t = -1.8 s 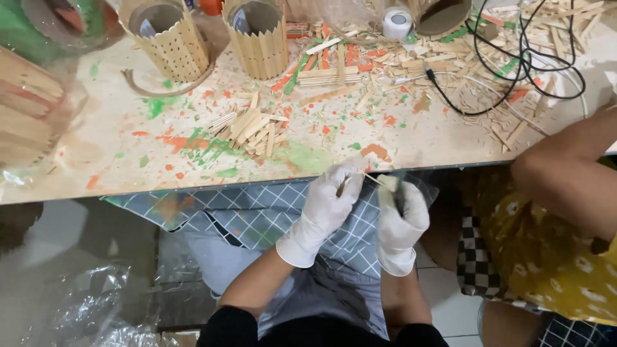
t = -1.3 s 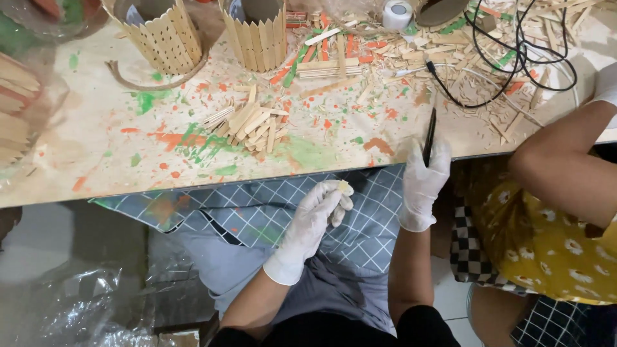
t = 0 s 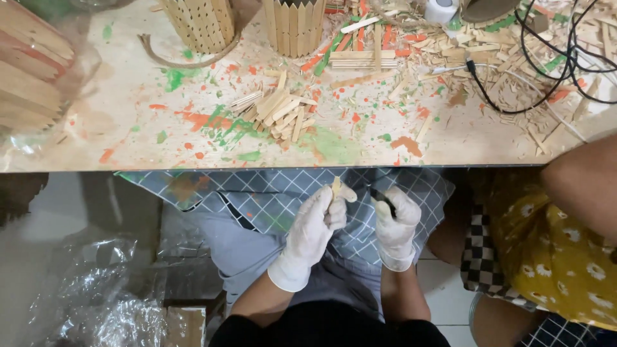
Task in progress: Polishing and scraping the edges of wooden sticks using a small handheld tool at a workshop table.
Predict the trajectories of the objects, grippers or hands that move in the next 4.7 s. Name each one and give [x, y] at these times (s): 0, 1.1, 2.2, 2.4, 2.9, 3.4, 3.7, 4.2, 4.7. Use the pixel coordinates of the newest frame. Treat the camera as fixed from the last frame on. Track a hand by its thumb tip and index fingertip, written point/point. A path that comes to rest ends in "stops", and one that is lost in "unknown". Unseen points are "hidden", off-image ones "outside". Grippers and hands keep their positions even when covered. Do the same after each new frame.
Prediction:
black utility knife: [382, 200] [389, 204] [461, 150] [444, 129] [423, 116] [436, 115] [426, 159] [392, 202] [390, 212]
short pale wooden stick: [336, 186] [350, 189] hidden hidden hidden hidden hidden hidden hidden
short pale wooden stick: [424, 128] [424, 128] [424, 128] [424, 128] [424, 128] [412, 155] [404, 172] [376, 215] [364, 199]
left hand: [330, 190]/[350, 194] [342, 191]/[359, 205] [468, 342]/outside outside outside outside [404, 258]/[421, 253] [370, 223]/[374, 228] [353, 202]/[366, 217]
right hand: [379, 200]/[377, 206] [387, 205]/[386, 210] [447, 156]/[450, 143] [438, 136]/[437, 143] [411, 117]/[435, 140] [436, 128]/[431, 128] [400, 174]/[412, 182] [375, 208]/[374, 200] [386, 213]/[388, 213]

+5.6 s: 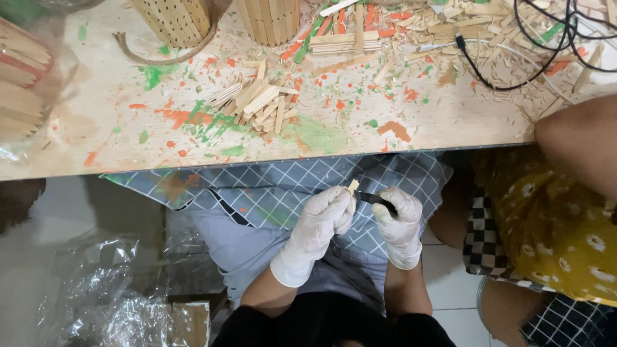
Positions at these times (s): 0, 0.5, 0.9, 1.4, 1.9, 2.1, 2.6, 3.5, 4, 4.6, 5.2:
black utility knife: [376, 200] [376, 197] [368, 200] [375, 196] [406, 184] [407, 186] [407, 187] [372, 191] [453, 157] [445, 147] [443, 147]
short pale wooden stick: [353, 187] [336, 182] [344, 188] [336, 188] hidden hidden hidden hidden hidden hidden hidden
orange-tinted wooden stick: [344, 65] [344, 65] [344, 65] [344, 65] [344, 65] [344, 65] [344, 65] [341, 59] [445, 119] stops
left hand: [348, 193]/[350, 212] [328, 186]/[349, 194] [342, 197]/[343, 206] [338, 198]/[343, 204] [262, 124]/[266, 124] [250, 91]/[248, 83] [259, 92]/[248, 77] [318, 72]/[317, 66] [425, 128]/[410, 127] [431, 118]/[417, 112] [427, 130]/[423, 122]
right hand: [372, 202]/[378, 203] [375, 199]/[375, 199] [365, 201]/[368, 203] [373, 199]/[372, 200] [412, 187]/[399, 195] [414, 191]/[396, 198] [414, 184]/[394, 193] [374, 190]/[362, 202] [445, 176]/[461, 158] [439, 171]/[444, 154] [438, 173]/[443, 156]

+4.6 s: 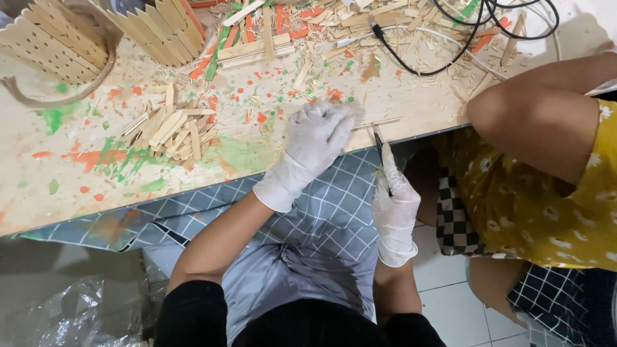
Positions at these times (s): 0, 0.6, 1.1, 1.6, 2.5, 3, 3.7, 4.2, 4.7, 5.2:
black utility knife: [380, 149] [379, 149] [377, 146] [377, 146] [373, 137] [371, 137] [374, 142] [375, 143] [424, 168] [396, 179]
orange-tinted wooden stick: [369, 124] [371, 124] [371, 122] [370, 123] [371, 123] [370, 123] [371, 121] [373, 120] [378, 129] [338, 197]
left hand: [357, 123]/[345, 118] [361, 133]/[355, 126] [357, 125]/[350, 135] [358, 119]/[351, 131] [356, 132]/[362, 126] [359, 133]/[362, 127] [367, 127]/[363, 129] [363, 123]/[363, 120] [366, 138]/[361, 134] [324, 204]/[318, 209]
right hand: [378, 174]/[380, 157] [378, 176]/[380, 158] [378, 178]/[378, 157] [377, 178]/[378, 161] [380, 185]/[383, 145] [378, 188]/[375, 155] [384, 178]/[377, 153] [384, 172]/[386, 147] [403, 172]/[440, 142] [364, 192]/[367, 183]

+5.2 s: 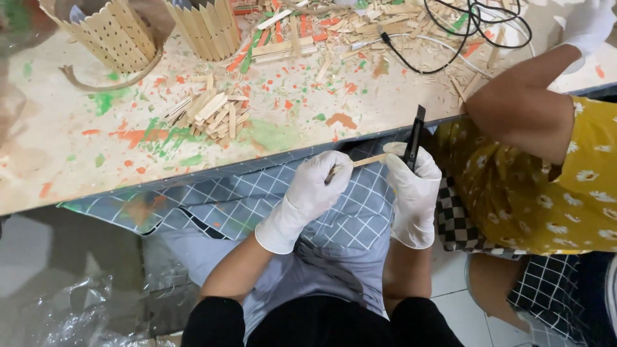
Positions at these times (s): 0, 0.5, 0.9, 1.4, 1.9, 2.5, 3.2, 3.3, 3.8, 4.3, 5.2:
black utility knife: [415, 140] [406, 145] [376, 182] [364, 174] [356, 123] [336, 194] [332, 193] [329, 194] [334, 195] [336, 193] [338, 184]
orange-tinted wooden stick: [362, 162] [350, 161] [343, 155] [337, 218] [308, 185] [311, 184] [301, 186] [300, 181] [309, 187] [300, 182] [312, 185]
left hand: [350, 168]/[345, 173] [343, 165]/[337, 167] [333, 152]/[330, 153] [335, 225]/[333, 226] [302, 189]/[313, 184] [306, 191]/[315, 202] [295, 185]/[308, 187] [298, 186]/[307, 189] [308, 195]/[313, 209] [291, 186]/[310, 191] [308, 194]/[312, 196]
right hand: [386, 154]/[389, 146] [372, 159]/[377, 154] [356, 171]/[361, 172] [346, 195]/[344, 194] [334, 139]/[368, 111] [332, 196]/[334, 192] [328, 195]/[334, 192] [327, 196]/[333, 192] [327, 194]/[332, 195] [331, 195]/[336, 191] [316, 190]/[317, 184]

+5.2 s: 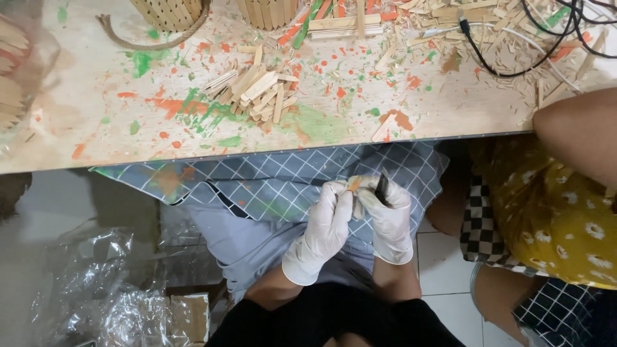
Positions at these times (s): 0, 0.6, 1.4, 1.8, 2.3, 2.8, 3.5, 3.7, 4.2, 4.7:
black utility knife: [382, 188] [384, 187] [373, 195] [385, 164] [373, 198] [404, 170] [415, 169] [420, 172] [552, 75] [431, 180]
orange-tinted wooden stick: [353, 184] [353, 180] [349, 183] [375, 207] [355, 189] [329, 162] hidden hidden hidden hidden
short orange-tinted stick piece: [384, 127] [384, 127] [384, 127] [384, 127] [384, 127] [384, 127] [384, 127] [384, 127] [383, 122] [401, 148]
left hand: [348, 194]/[351, 196] [350, 188]/[353, 188] [344, 192]/[353, 198] [369, 215]/[376, 220] [346, 194]/[354, 206] [325, 164]/[328, 160] [253, 76]/[253, 70] [269, 87]/[269, 77] [384, 133]/[371, 124] [389, 151]/[388, 157]
right hand: [356, 191]/[358, 184] [358, 183]/[361, 181] [371, 196]/[372, 197] [387, 168]/[380, 183] [373, 200]/[371, 201] [401, 173]/[390, 184] [420, 172]/[402, 185] [427, 168]/[403, 184] [558, 81]/[516, 79] [435, 184]/[422, 187]

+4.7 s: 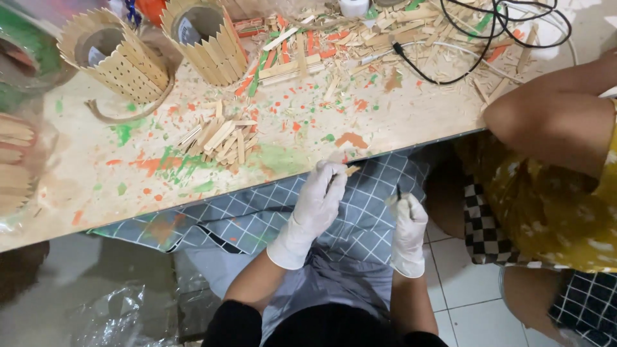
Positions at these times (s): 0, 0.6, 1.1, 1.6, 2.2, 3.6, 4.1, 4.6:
black utility knife: [398, 193] [366, 215] [363, 209] [355, 215] [355, 216] [349, 223] [355, 210] [343, 187]
short orange-tinted stick piece: [350, 171] [335, 204] [345, 230] [315, 209] [321, 212] [317, 215] [310, 217] [365, 267]
left hand: [341, 175]/[342, 181] [328, 212]/[337, 222] [337, 234]/[346, 237] [308, 212]/[326, 209] [314, 214]/[331, 219] [314, 220]/[321, 229] [309, 220]/[318, 233] [366, 263]/[364, 277]
right hand: [402, 197]/[391, 201] [359, 218]/[364, 220] [350, 204]/[357, 212] [351, 215]/[355, 221] [351, 219]/[356, 221] [342, 223]/[348, 227] [351, 210]/[352, 217] [340, 194]/[341, 207]

